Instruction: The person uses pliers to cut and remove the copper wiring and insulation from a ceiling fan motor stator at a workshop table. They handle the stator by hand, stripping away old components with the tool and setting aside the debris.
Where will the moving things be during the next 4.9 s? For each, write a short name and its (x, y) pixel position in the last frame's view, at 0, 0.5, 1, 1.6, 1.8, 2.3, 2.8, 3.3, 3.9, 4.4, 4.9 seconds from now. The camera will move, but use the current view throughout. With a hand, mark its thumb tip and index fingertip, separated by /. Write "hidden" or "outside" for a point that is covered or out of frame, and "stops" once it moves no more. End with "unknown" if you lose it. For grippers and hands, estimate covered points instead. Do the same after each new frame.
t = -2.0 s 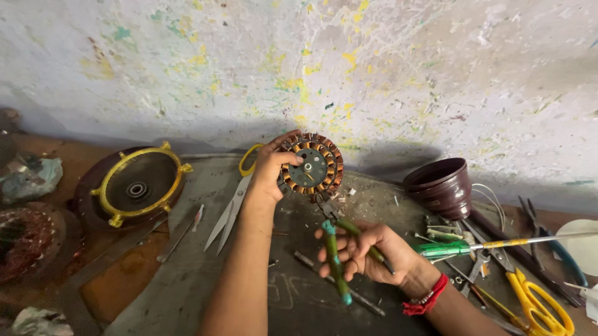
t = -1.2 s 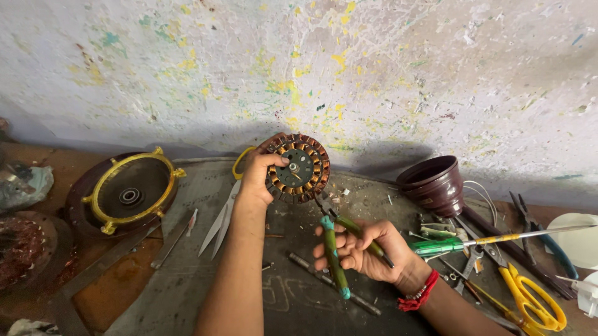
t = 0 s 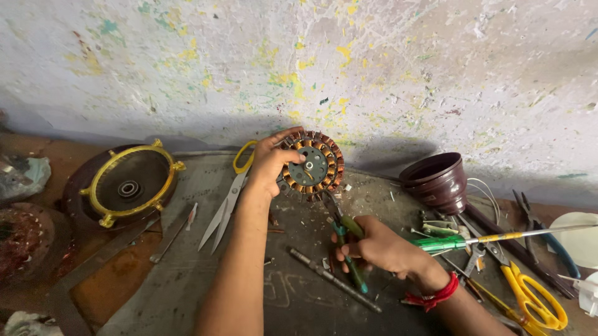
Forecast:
fan motor stator with copper windings: (310, 164) (306, 167) (306, 168) (306, 175) (305, 175) (301, 171) (304, 171) (309, 169) (322, 160) (315, 160) (296, 156)
left hand: (301, 159)/(303, 130) (295, 161)/(299, 132) (293, 160)/(298, 131) (295, 170)/(305, 141) (292, 168)/(302, 139) (288, 164)/(295, 133) (289, 163)/(297, 134) (299, 163)/(303, 134) (311, 158)/(306, 153) (310, 147)/(306, 142) (287, 143)/(290, 139)
right hand: (341, 251)/(335, 243) (371, 255)/(349, 248) (360, 252)/(343, 244) (360, 255)/(341, 249) (368, 261)/(333, 243) (366, 262)/(333, 247) (359, 252)/(344, 243) (360, 254)/(341, 240) (345, 252)/(322, 223) (341, 252)/(314, 221) (364, 261)/(327, 228)

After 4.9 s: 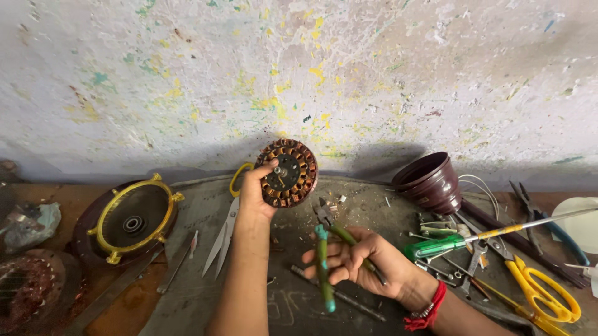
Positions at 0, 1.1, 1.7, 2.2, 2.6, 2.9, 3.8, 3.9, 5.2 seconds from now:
fan motor stator with copper windings: (286, 173) (295, 171) (298, 173) (302, 170) (303, 172) (297, 168) (301, 170) (304, 168) (294, 168)
green-handled cutting pliers: (334, 246) (329, 245) (333, 248) (338, 249) (337, 246) (331, 244) (342, 260) (343, 254) (343, 238)
left hand: (276, 162)/(279, 157) (282, 162)/(288, 157) (288, 162)/(291, 155) (292, 157)/(287, 150) (293, 159)/(290, 153) (283, 159)/(282, 151) (290, 160)/(287, 146) (295, 158)/(289, 147) (283, 158)/(279, 148)
right hand: (357, 270)/(319, 241) (349, 261)/(308, 234) (343, 255)/(310, 236) (327, 248)/(327, 254) (331, 264)/(323, 252) (349, 272)/(308, 240) (351, 270)/(327, 255) (349, 274)/(332, 257) (348, 253)/(334, 251)

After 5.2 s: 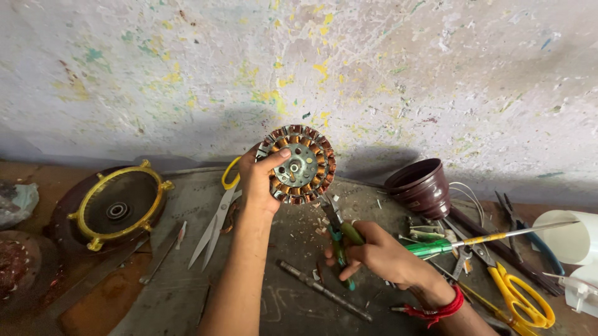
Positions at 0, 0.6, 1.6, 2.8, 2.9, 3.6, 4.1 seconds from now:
fan motor stator with copper windings: (296, 164) (307, 175) (296, 169) (300, 169) (308, 168) (346, 195) (342, 196)
green-handled cutting pliers: (341, 238) (343, 248) (342, 247) (356, 229) (357, 224) (376, 226) (377, 221)
left hand: (286, 153)/(282, 143) (302, 164)/(296, 153) (285, 157)/(285, 146) (298, 161)/(299, 149) (306, 172)/(306, 161) (333, 173)/(313, 152) (345, 176)/(327, 184)
right hand: (346, 253)/(331, 250) (347, 256)/(337, 244) (356, 266)/(320, 243) (356, 234)/(339, 219) (356, 229)/(343, 215) (365, 210)/(362, 218) (359, 214)/(363, 218)

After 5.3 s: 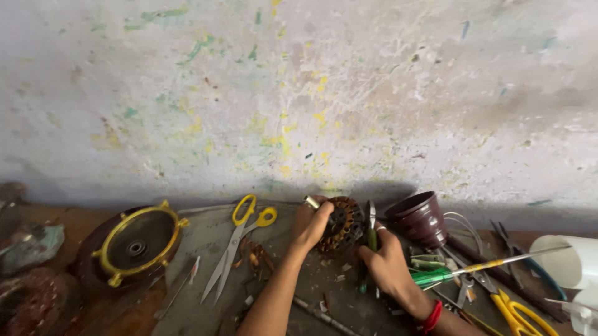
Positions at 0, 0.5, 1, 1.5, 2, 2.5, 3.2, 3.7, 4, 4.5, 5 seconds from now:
fan motor stator with copper windings: (338, 223) (342, 221) (345, 224) (348, 225) (346, 250) (347, 228) (349, 222) (349, 221) (348, 221) stops
green-handled cutting pliers: (371, 245) (373, 243) (375, 244) (378, 242) (378, 255) (375, 253) (376, 241) (376, 242) (374, 241) (377, 244) (381, 250)
left hand: (329, 206)/(330, 206) (338, 206)/(328, 217) (346, 214)/(337, 219) (350, 215)/(338, 210) (342, 248)/(335, 236) (348, 217)/(334, 211) (349, 212)/(336, 203) (348, 213)/(337, 203) (349, 211)/(335, 199) (349, 213)/(334, 201) (352, 210)/(333, 210)
right hand: (363, 250)/(361, 235) (364, 250)/(375, 240) (364, 247)/(374, 238) (366, 245)/(376, 233) (366, 253)/(382, 233) (365, 252)/(377, 245) (367, 240)/(374, 229) (366, 243)/(372, 232) (365, 241)/(375, 235) (366, 243)/(375, 238) (372, 249)/(373, 245)

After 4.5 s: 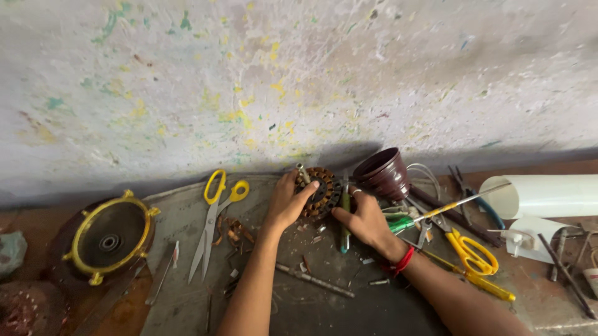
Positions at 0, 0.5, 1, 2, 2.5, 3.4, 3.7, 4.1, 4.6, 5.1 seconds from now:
fan motor stator with copper windings: (318, 192) (313, 192) (315, 193) (282, 183) (282, 184) (289, 185) (286, 184) (289, 182) (288, 182) (281, 180)
green-handled cutting pliers: (346, 210) (350, 215) (359, 211) (321, 236) (322, 236) (322, 247) (329, 236) (325, 239) (325, 240) (321, 221)
left hand: (316, 184)/(300, 172) (319, 179)/(301, 180) (323, 184)/(312, 179) (278, 175)/(258, 166) (278, 176)/(260, 163) (292, 183)/(276, 161) (279, 174)/(265, 168) (281, 172)/(270, 158) (279, 171)/(274, 160) (267, 178)/(259, 158)
right hand: (335, 211)/(344, 204) (342, 215)/(342, 211) (367, 205)/(354, 201) (344, 255)/(312, 213) (344, 253)/(315, 214) (333, 257)/(309, 243) (326, 245)/(318, 236) (326, 256)/(317, 240) (329, 248)/(310, 239) (325, 232)/(327, 219)

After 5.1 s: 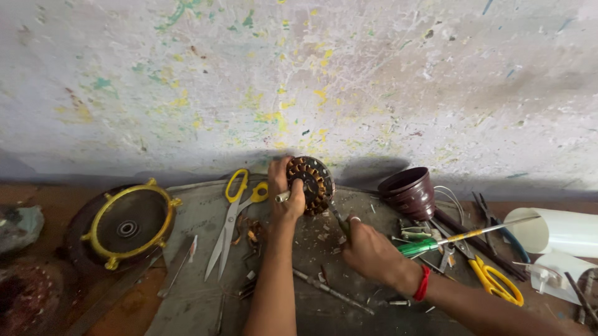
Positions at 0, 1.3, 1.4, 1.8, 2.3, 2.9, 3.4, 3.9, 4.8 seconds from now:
fan motor stator with copper windings: (309, 185) (314, 190) (314, 190) (317, 193) (317, 192) (318, 192) (315, 191) (313, 193) (321, 195)
green-handled cutting pliers: (347, 231) (352, 244) (351, 246) (349, 249) (359, 256) (342, 253) (340, 251) (348, 248) (351, 258)
left hand: (296, 180)/(291, 159) (301, 180)/(301, 166) (302, 181)/(301, 165) (304, 184)/(307, 170) (305, 179)/(307, 167) (304, 180)/(306, 167) (301, 182)/(306, 160) (298, 182)/(300, 166) (308, 181)/(310, 169)
right hand: (350, 243)/(352, 230) (357, 251)/(353, 248) (363, 253)/(345, 243) (352, 253)/(338, 249) (364, 258)/(339, 246) (353, 245)/(323, 243) (341, 258)/(332, 251) (351, 260)/(341, 252) (363, 262)/(332, 251)

